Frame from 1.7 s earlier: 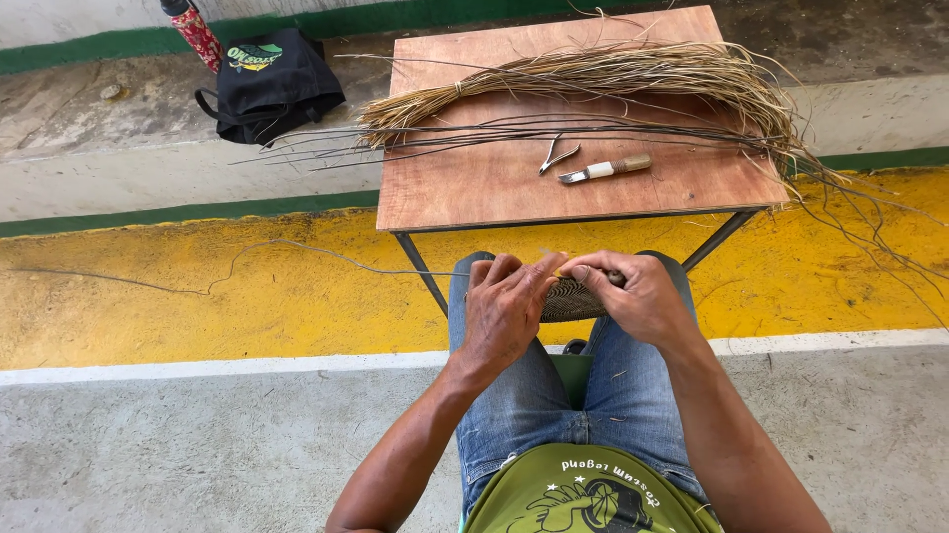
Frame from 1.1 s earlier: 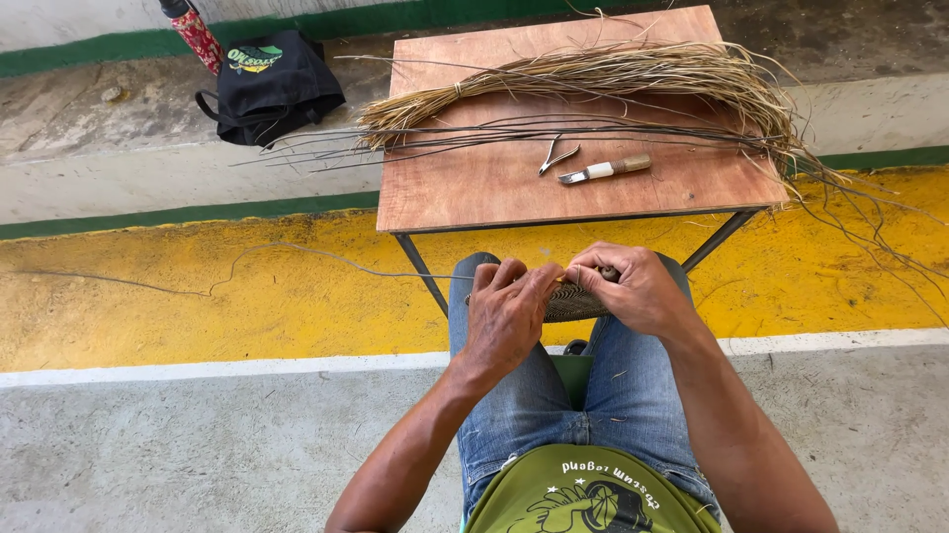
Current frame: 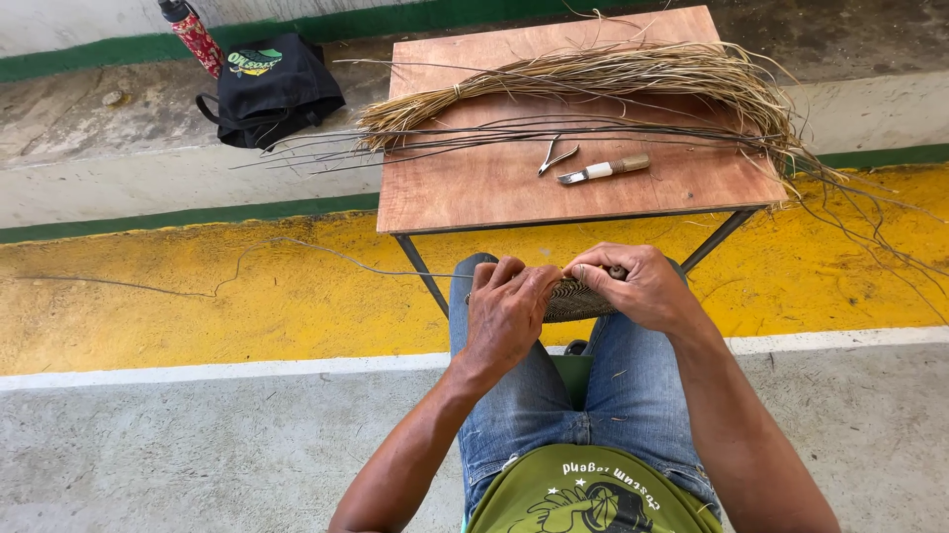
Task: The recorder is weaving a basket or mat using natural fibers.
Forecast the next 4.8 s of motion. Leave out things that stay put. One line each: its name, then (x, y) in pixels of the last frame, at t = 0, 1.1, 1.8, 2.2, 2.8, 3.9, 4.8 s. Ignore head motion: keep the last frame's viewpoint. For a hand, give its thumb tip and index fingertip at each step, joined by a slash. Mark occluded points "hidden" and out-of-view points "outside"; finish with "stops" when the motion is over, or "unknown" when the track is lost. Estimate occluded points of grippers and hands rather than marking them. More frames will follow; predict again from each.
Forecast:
left hand: (557, 289)/(558, 272) (553, 275)/(554, 268) (560, 277)/(557, 273) (558, 273)/(560, 268) (553, 281)/(563, 261) (554, 279)/(573, 256) (572, 325)/(564, 298)
right hand: (577, 276)/(570, 271) (567, 301)/(584, 278) (587, 256)/(594, 242) (578, 265)/(572, 246) (581, 273)/(573, 262) (567, 280)/(573, 271) (589, 320)/(595, 306)

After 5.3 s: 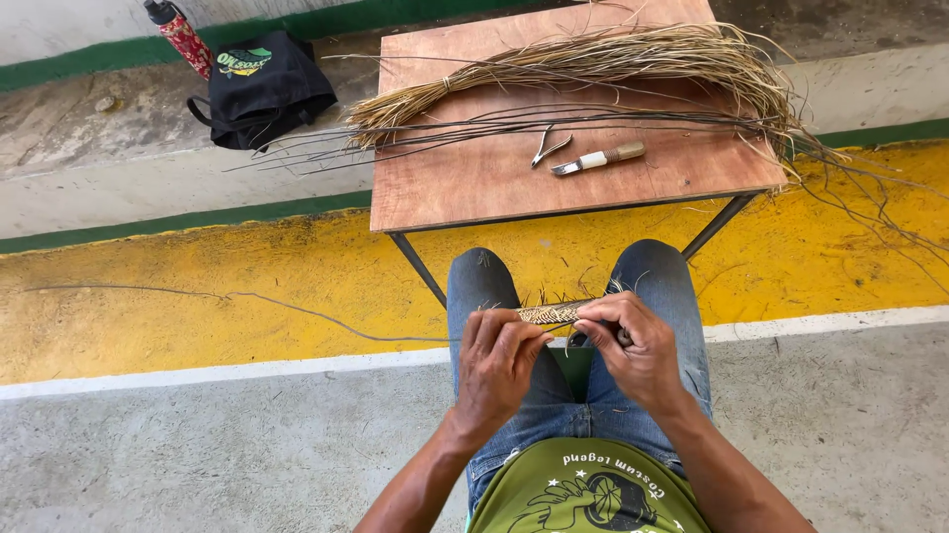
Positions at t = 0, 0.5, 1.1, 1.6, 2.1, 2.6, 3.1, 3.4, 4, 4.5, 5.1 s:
oval woven fiber mat: (552, 315) (561, 302) (566, 290) (559, 290) (557, 292) (557, 293) (559, 297) (555, 302) (553, 298) (555, 297) (557, 292)
left hand: (550, 337)/(537, 330) (556, 304)/(553, 290) (575, 282)/(553, 276) (548, 279)/(546, 261) (550, 285)/(538, 274) (555, 289)/(552, 278) (552, 301)/(542, 293) (540, 305)/(536, 304) (543, 288)/(538, 275) (543, 281)/(542, 269) (539, 273)/(540, 261)
right hand: (578, 326)/(587, 315) (571, 309)/(580, 299) (582, 261)/(587, 255) (564, 280)/(567, 264) (572, 280)/(571, 268) (568, 266)/(572, 267) (579, 297)/(577, 285) (575, 309)/(570, 300) (577, 280)/(576, 271) (556, 262)/(558, 256) (622, 242)/(615, 253)

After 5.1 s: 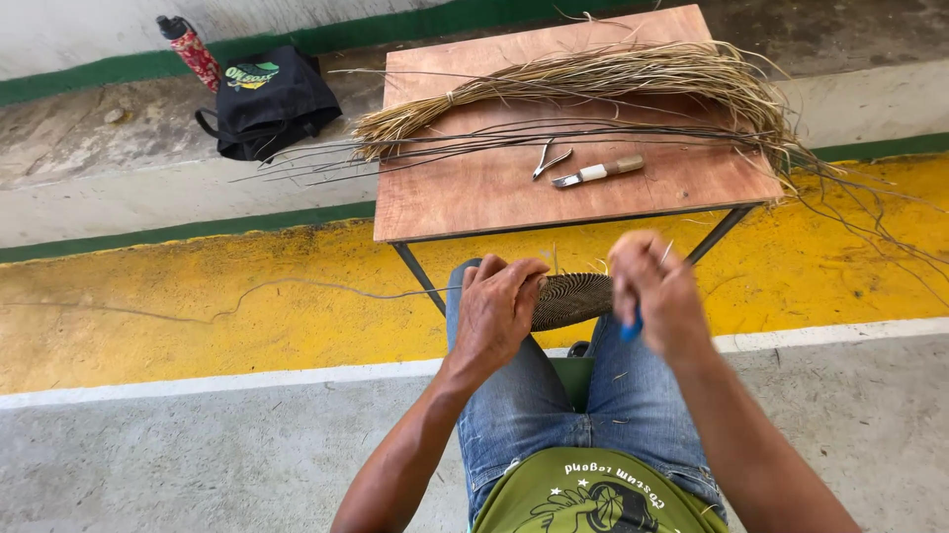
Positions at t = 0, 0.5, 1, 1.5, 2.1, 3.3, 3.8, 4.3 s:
oval woven fiber mat: (560, 301) (566, 303) (566, 303) (566, 302) (568, 304) (554, 349) stops
blue-handled awl: (633, 323) (599, 409) (574, 377) (568, 375) (559, 374) (460, 259) stops
knife with white-taped wooden handle: (598, 172) (598, 172) (598, 172) (598, 172) (598, 172) (588, 164) (637, 87) (684, 78)
left hand: (543, 282)/(544, 269) (554, 285)/(556, 277) (557, 292)/(559, 283) (558, 294)/(560, 284) (550, 310)/(563, 291) (481, 271)/(482, 268) (477, 279)/(477, 271) (475, 277)/(478, 270)
right hand: (625, 252)/(618, 264) (587, 359)/(569, 366) (575, 323)/(555, 324) (567, 326)/(555, 323) (565, 326)/(551, 323) (594, 170)/(599, 161) (630, 100)/(643, 94) (667, 90)/(681, 93)

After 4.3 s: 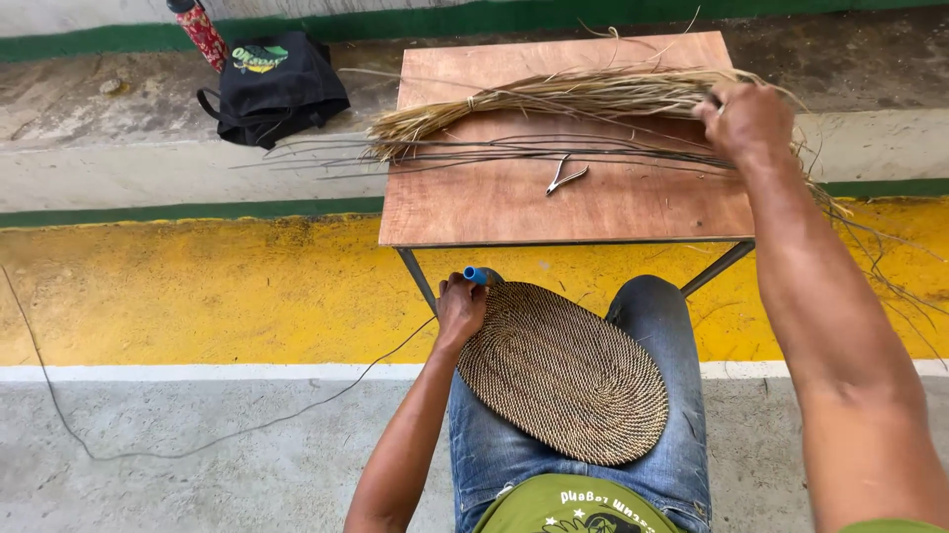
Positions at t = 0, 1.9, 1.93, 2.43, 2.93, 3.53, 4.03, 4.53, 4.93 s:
knife with white-taped wooden handle: (715, 101) (919, 159) (933, 160) (873, 235) (815, 307) (615, 377) (623, 455) (626, 432) (632, 423)
tied bundle of tan fibers: (598, 95) (593, 108) (594, 107) (591, 104) (590, 98) (605, 118) (589, 109) (591, 105) (573, 113)
single tan fiber strand: hidden (654, 0) (677, 6) (777, 78) (901, 169) (657, 313) (441, 412) (426, 397) (417, 370)
left hand: (483, 287)/(486, 280) (375, 132)/(383, 130) (375, 131)/(383, 129) (354, 141)/(366, 134) (378, 142)/(371, 124) (473, 153)/(469, 124) (400, 119)/(413, 121) (421, 144)/(430, 121) (382, 136)/(392, 139)
right hand: (695, 111)/(709, 114) (942, 77)/(935, 94) outside unknown

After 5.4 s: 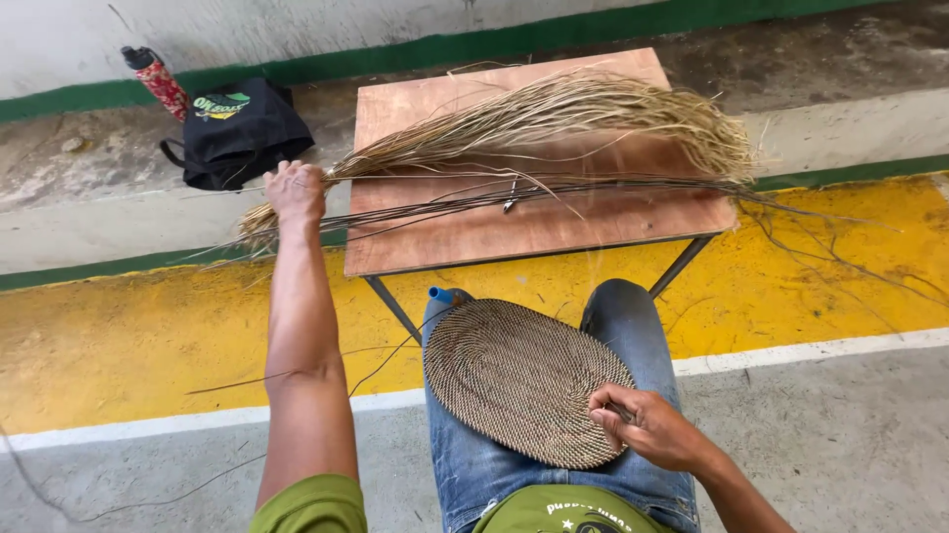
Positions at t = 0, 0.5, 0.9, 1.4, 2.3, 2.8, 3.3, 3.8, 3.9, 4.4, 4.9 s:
knife with white-taped wooden handle: (623, 413) (615, 416) (627, 423) (656, 396) (655, 394) (713, 491) (633, 353) (615, 349) (616, 349) (623, 350) (685, 338)
tied bundle of tan fibers: (515, 116) (518, 108) (529, 120) (528, 123) (532, 106) stops
single tan fiber strand: (363, 351) (355, 334) (402, 336) (405, 343) (600, 336) (556, 284) (591, 317) (599, 353) (601, 352) (602, 359) (597, 346)
left hand: (306, 178)/(315, 179) (378, 157)/(379, 124) (455, 153)/(477, 144) (454, 168)/(458, 140) (581, 302)/(586, 297) (539, 260)/(548, 264) (575, 341)/(585, 351) (580, 357)/(589, 381) (582, 360)/(592, 384) (583, 367)/(593, 390) (570, 368)/(580, 389)
right hand: (592, 416)/(591, 418) (585, 421)/(586, 424) (596, 424)/(594, 427) (622, 400)/(616, 399) (620, 381)/(615, 387) (691, 487)/(692, 492) (629, 339)/(618, 348) (618, 350)/(613, 330) (622, 349)/(617, 328) (628, 352)/(621, 333) (686, 324)/(674, 309)

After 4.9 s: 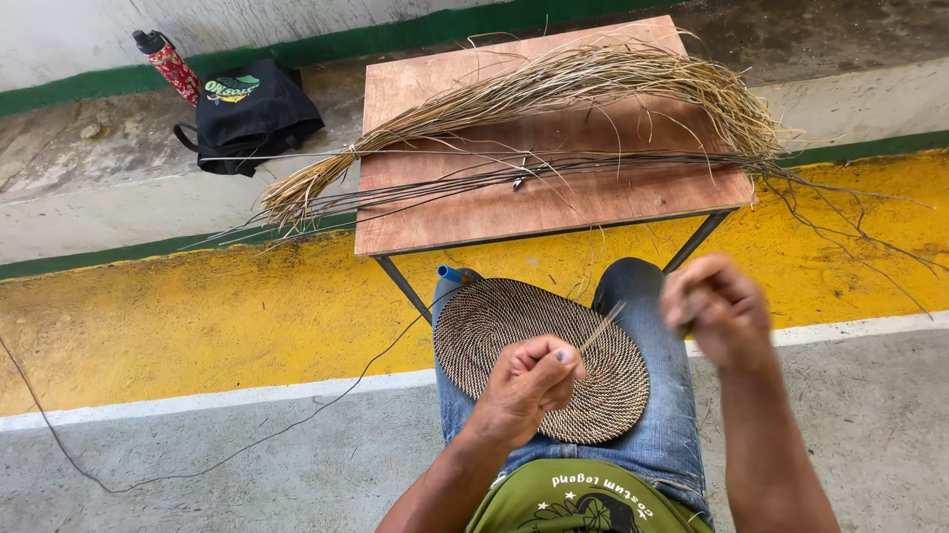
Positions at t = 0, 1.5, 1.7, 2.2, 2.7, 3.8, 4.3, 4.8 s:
knife with white-taped wooden handle: (690, 321) (713, 312) (653, 354) (691, 345) (625, 325) (622, 189) (581, 191) (579, 186)
single tan fiber strand: (598, 330) (603, 339) (603, 316) (600, 353) (583, 338) (522, 321) (545, 320) (546, 315)
left hand: (570, 352)/(580, 373) (577, 358)/(587, 381) (577, 344)/(586, 366) (576, 369)/(577, 389) (557, 351)/(566, 378) (500, 348)/(514, 367) (524, 344)/(534, 364) (526, 336)/(535, 355)
right hand: (691, 307)/(678, 292) (720, 292)/(714, 272) (644, 333)/(626, 296) (666, 305)/(654, 304) (614, 336)/(610, 317) (577, 188)/(580, 180) (553, 200)/(546, 180) (583, 192)/(583, 180)

